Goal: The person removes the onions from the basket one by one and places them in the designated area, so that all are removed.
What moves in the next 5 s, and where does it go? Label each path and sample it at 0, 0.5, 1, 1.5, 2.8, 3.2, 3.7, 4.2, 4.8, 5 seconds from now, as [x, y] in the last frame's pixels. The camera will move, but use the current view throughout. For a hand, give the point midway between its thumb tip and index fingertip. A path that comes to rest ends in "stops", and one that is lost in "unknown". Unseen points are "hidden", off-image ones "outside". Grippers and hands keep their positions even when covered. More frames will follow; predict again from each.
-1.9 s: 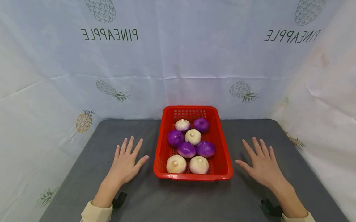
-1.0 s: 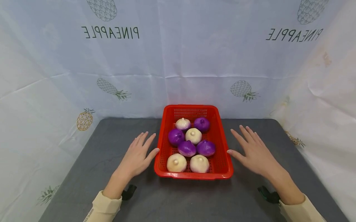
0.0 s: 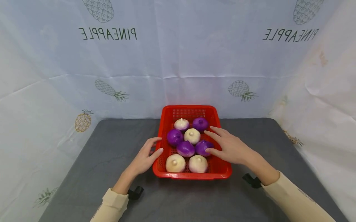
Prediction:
purple onion: [204, 148] [204, 148] [204, 148] [202, 148] [211, 143] [216, 133] [224, 123] [228, 120] [227, 124] [226, 126]
right hand: [207, 144] [199, 147] [199, 150] [197, 152] [208, 149] [215, 138] [223, 127] [227, 121] [226, 125] [226, 126]

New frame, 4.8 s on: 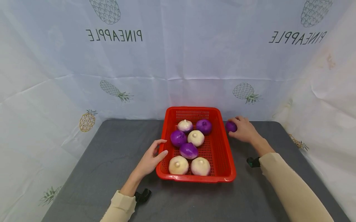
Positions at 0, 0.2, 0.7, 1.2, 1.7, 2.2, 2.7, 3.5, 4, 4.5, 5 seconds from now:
right hand: [230, 127] [230, 128] [230, 130] [233, 127] [235, 122] [230, 123] [221, 131] [207, 150] [200, 160] [195, 167] [197, 168]

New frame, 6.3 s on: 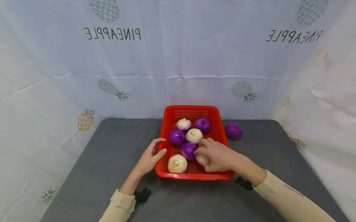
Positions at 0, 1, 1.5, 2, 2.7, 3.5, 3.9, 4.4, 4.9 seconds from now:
white onion: [204, 158] [218, 144] [229, 133] [239, 125] [249, 122] [248, 127] [247, 130] [250, 130] [250, 130]
right hand: [200, 164] [215, 149] [227, 138] [237, 129] [247, 124] [247, 128] [246, 131] [248, 126] [248, 121]

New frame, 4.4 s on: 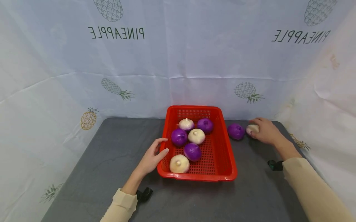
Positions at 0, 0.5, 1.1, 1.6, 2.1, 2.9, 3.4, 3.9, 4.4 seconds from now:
right hand: [252, 127] [252, 122] [245, 121] [237, 124] [225, 130] [204, 143] [197, 152] [194, 155] [192, 160]

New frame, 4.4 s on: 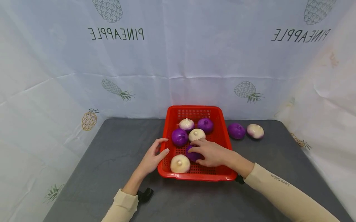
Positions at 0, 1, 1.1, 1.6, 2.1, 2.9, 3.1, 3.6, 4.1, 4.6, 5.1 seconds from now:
purple onion: [194, 153] [203, 154] [204, 153] [212, 146] [226, 141] [247, 137] [250, 136] [256, 139] [258, 143] [259, 145] [260, 146]
right hand: [192, 160] [200, 160] [201, 159] [210, 153] [225, 149] [245, 141] [248, 141] [254, 142] [256, 145] [256, 148] [257, 144]

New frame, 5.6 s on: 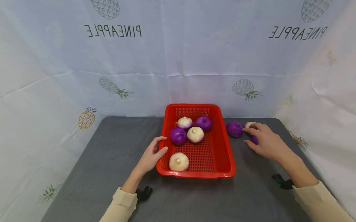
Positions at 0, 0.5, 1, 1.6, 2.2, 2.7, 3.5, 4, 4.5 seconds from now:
right hand: [246, 139] [232, 141] [215, 147] [198, 158] [199, 154] [199, 142] [195, 136] [193, 139] [195, 142]

